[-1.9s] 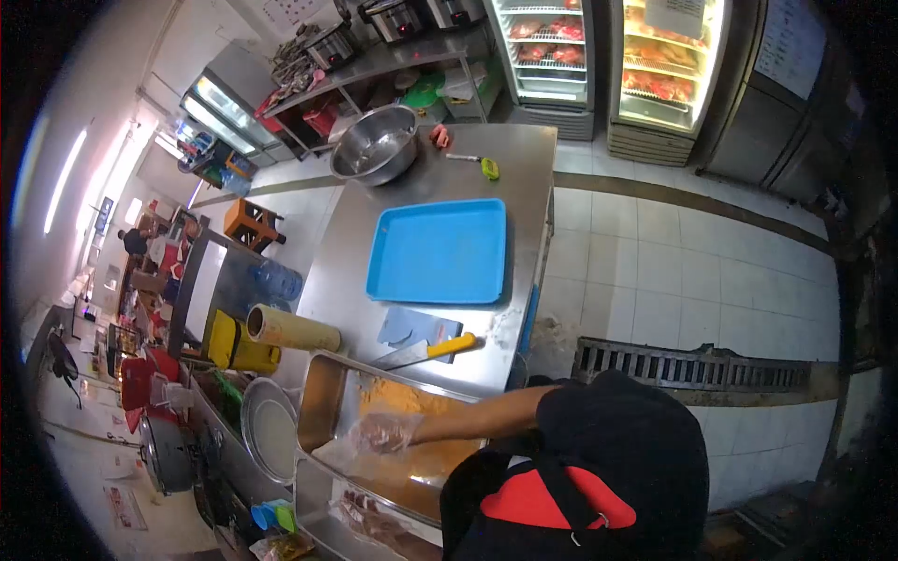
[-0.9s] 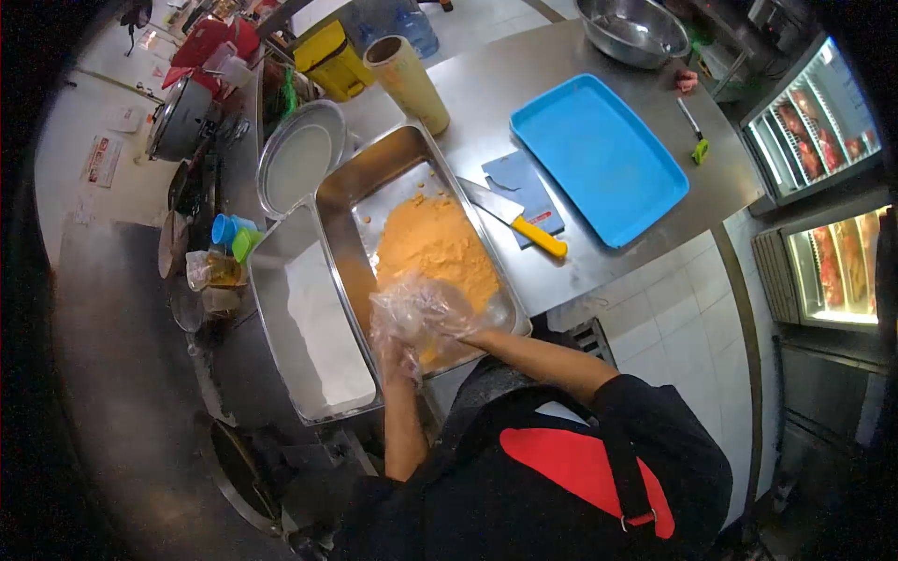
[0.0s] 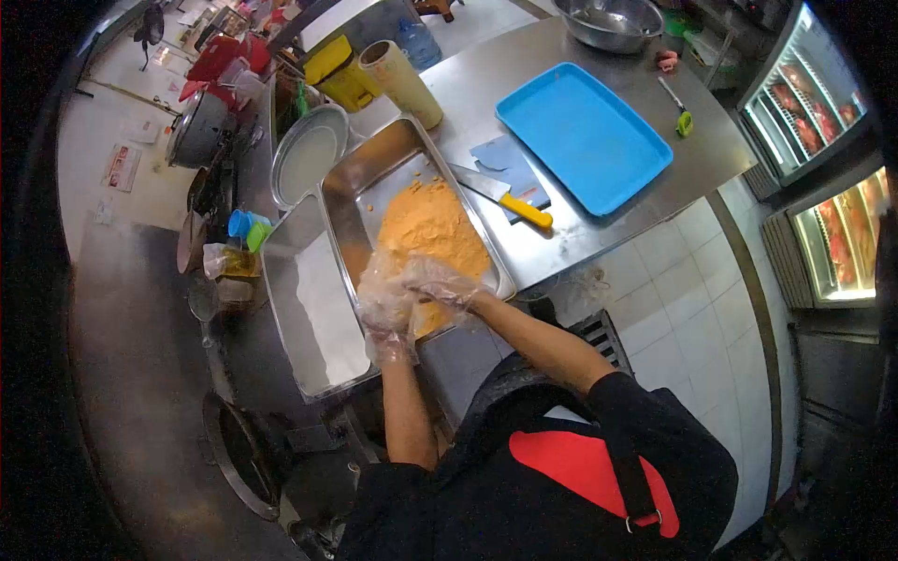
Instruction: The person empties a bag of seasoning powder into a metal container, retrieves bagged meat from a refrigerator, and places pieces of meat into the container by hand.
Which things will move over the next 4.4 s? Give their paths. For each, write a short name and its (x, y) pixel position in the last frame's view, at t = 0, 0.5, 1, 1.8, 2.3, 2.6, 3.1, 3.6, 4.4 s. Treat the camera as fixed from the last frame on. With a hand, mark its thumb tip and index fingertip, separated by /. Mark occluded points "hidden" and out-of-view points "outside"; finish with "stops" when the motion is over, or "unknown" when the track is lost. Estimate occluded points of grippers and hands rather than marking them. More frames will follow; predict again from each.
clear plastic seasoning bag: (389, 288) (392, 269) (389, 255) (380, 259) (375, 238) (376, 243) (360, 240) (405, 227) (458, 247)
left hand: (404, 285)/(391, 271) (417, 282)/(404, 269) (380, 276)/(388, 261) (357, 288)/(371, 266) (364, 274)/(374, 273) (374, 276)/(384, 284) (368, 272)/(372, 271) (414, 267)/(411, 262) (456, 265)/(444, 242)
right hand: (402, 292)/(403, 273) (391, 245)/(394, 240) (381, 226)/(396, 218) (394, 222)/(404, 213) (385, 209)/(396, 201) (372, 219)/(381, 210) (370, 220)/(372, 212) (400, 231)/(408, 222) (459, 278)/(465, 254)

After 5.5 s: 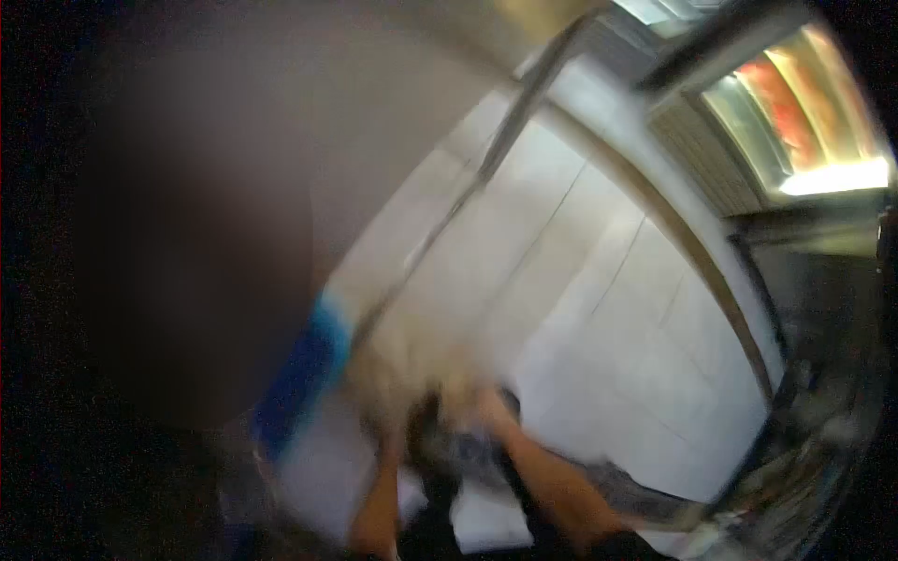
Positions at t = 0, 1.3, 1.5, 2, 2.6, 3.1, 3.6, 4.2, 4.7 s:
clear plastic seasoning bag: (442, 400) (388, 376) (387, 381) (390, 394) hidden hidden hidden hidden hidden
translucent plastic trash bag: (407, 367) (376, 353) (377, 349) (388, 357) (385, 362) (381, 361) (377, 371) (377, 364) (377, 353)
right hand: (448, 368)/(447, 359) (391, 348)/(385, 341) (390, 357)/(386, 349) (365, 360)/(363, 352) (420, 325)/(424, 318) (395, 330)/(394, 322) (376, 338)/(375, 334) (385, 320)/(385, 310) (395, 339)/(397, 329)

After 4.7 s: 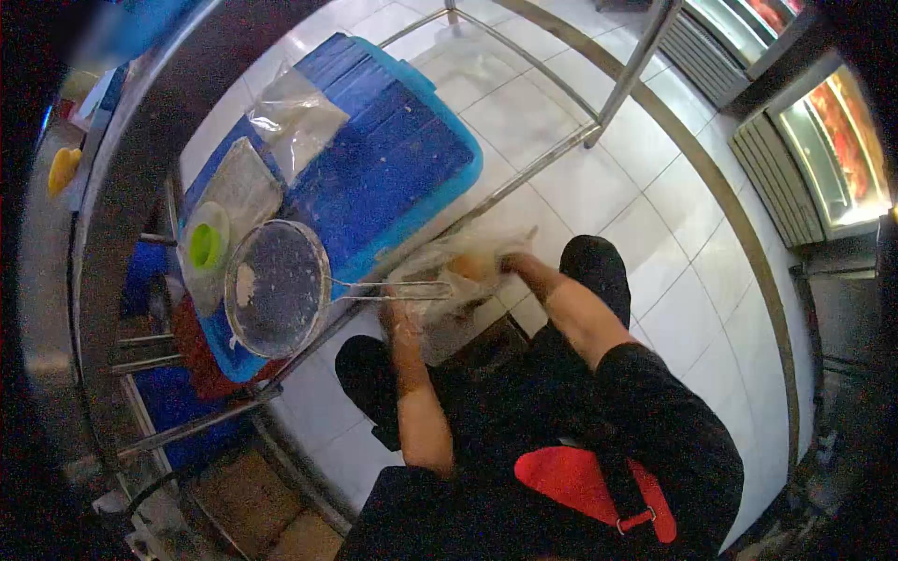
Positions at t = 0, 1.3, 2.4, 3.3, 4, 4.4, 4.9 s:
translucent plastic trash bag: (460, 273) (711, 146) hidden hidden hidden hidden hidden
left hand: (390, 295)/(396, 287) (780, 351)/(779, 240) unknown

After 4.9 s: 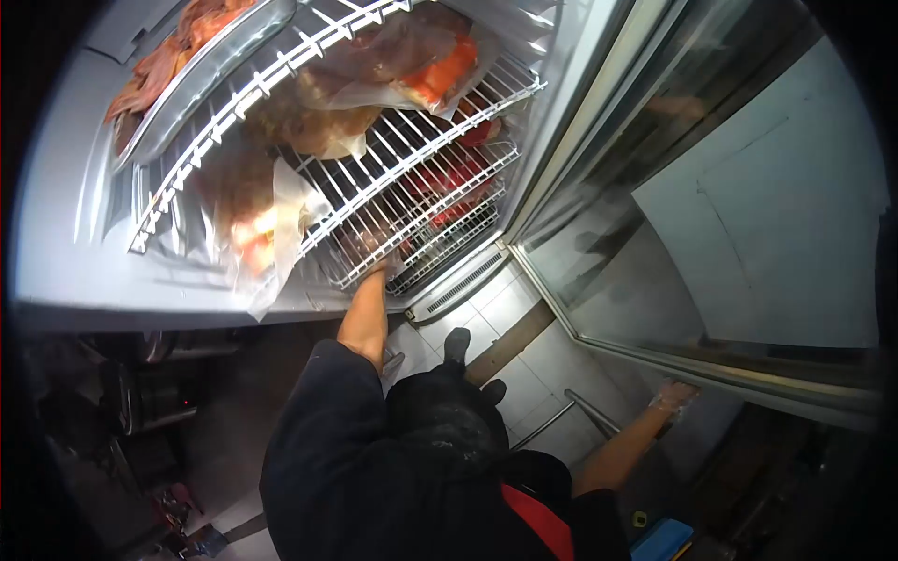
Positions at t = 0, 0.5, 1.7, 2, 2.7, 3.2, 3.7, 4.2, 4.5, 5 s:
glass refrigerator door: (716, 238) (718, 227) (743, 299) (743, 299) (743, 299) (652, 259) (674, 250) stops
smaller bag of meat with red stripe: (372, 241) (396, 243) (664, 525) (666, 540) (654, 544) stops
larger red-printed bag of meat: (452, 199) (452, 199) (452, 199) (452, 199) (452, 199) (452, 199) (459, 188) (462, 224) (437, 239) (445, 259)
left hand: (390, 242)/(385, 250) (415, 248)/(418, 243) (623, 537)/(649, 525) (608, 472)/(614, 459) (462, 301)/(455, 299) (455, 214)/(456, 220) (461, 184)/(460, 182) (453, 235)/(454, 228) (416, 253)/(424, 245) (411, 233)/(440, 239)
right hand: (702, 367)/(699, 351) (683, 371)/(681, 358) (660, 542)/(666, 529) (666, 534)/(668, 530) (662, 498)/(665, 488) (668, 392)/(685, 388) (675, 382)/(686, 380) (524, 307)/(518, 300) (462, 241)/(452, 237) (462, 257)/(459, 253)

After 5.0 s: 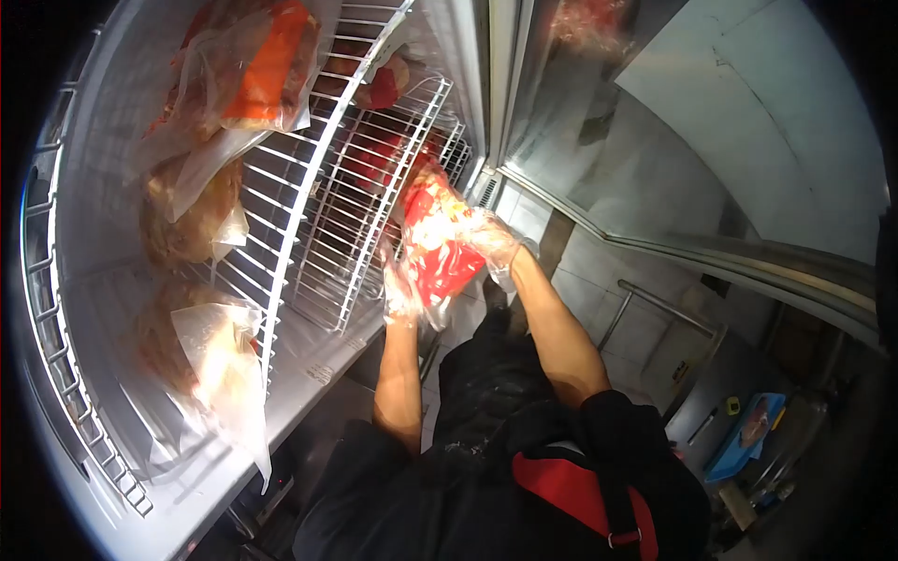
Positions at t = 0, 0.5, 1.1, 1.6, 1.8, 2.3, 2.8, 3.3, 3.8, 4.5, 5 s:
glass refrigerator door: (688, 140) (688, 140) (688, 140) (810, 181) (844, 231) (844, 231) (844, 231) (796, 240) (719, 323) (579, 323) (579, 323)
larger red-printed bag of meat: (438, 236) (582, 286) (745, 390) (736, 408) (749, 433) stops
left hand: (382, 242)/(418, 225) (603, 260)/(600, 233) (823, 396)/(817, 369) (827, 331)/(818, 305) (825, 340)/(818, 320) (800, 369)/(802, 321) (692, 330)/(694, 281) (617, 346)/(610, 322) (603, 326)/(588, 319) (661, 214)/(646, 223) (770, 122)/(760, 135)
right hand: (450, 237)/(446, 233) (611, 341)/(614, 305) (763, 445)/(770, 435) (746, 433)/(740, 434) (765, 436)/(761, 432) (714, 404)/(720, 386) (782, 353)/(793, 322) (776, 321)/(786, 293) (742, 418)/(747, 381) (787, 300)/(774, 296) (806, 293)/(799, 291)

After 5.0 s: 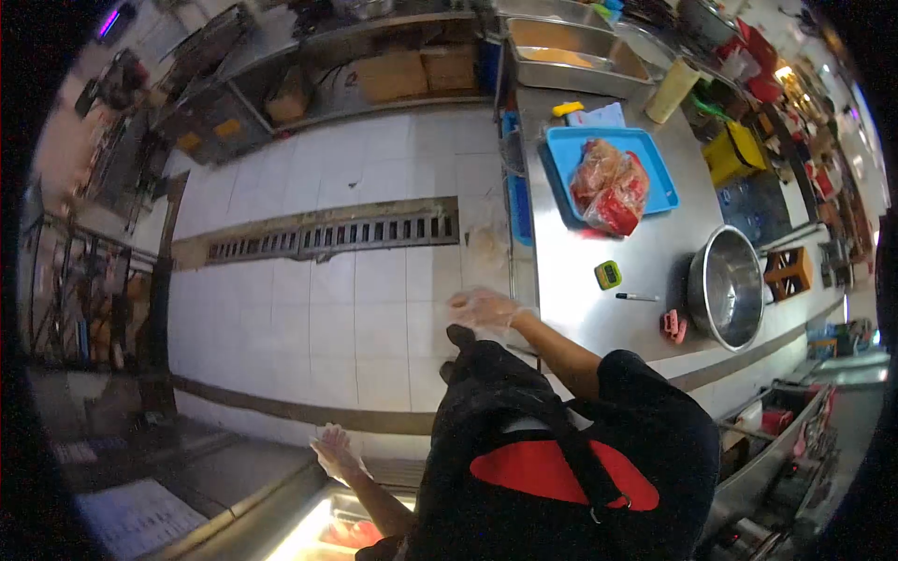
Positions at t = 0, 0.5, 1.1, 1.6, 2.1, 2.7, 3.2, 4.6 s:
smaller bag of meat with red stripe: (596, 168) (601, 165) (603, 179) (609, 187) (598, 165) (587, 174) (589, 160) (601, 107)
left hand: (316, 441)/(332, 429) (349, 341)/(366, 346) (353, 222)/(364, 235) (383, 85)/(388, 91) (571, 86)/(570, 92) (585, 139)/(581, 139) (583, 118)/(574, 118) (577, 36)/(574, 47)
right hand: (453, 320)/(450, 307) (585, 158)/(583, 166) (593, 151)/(598, 158) (596, 157)/(598, 167) (599, 129)/(598, 136) (607, 152)/(611, 160) (612, 136)/(614, 147) (604, 65)/(615, 74)

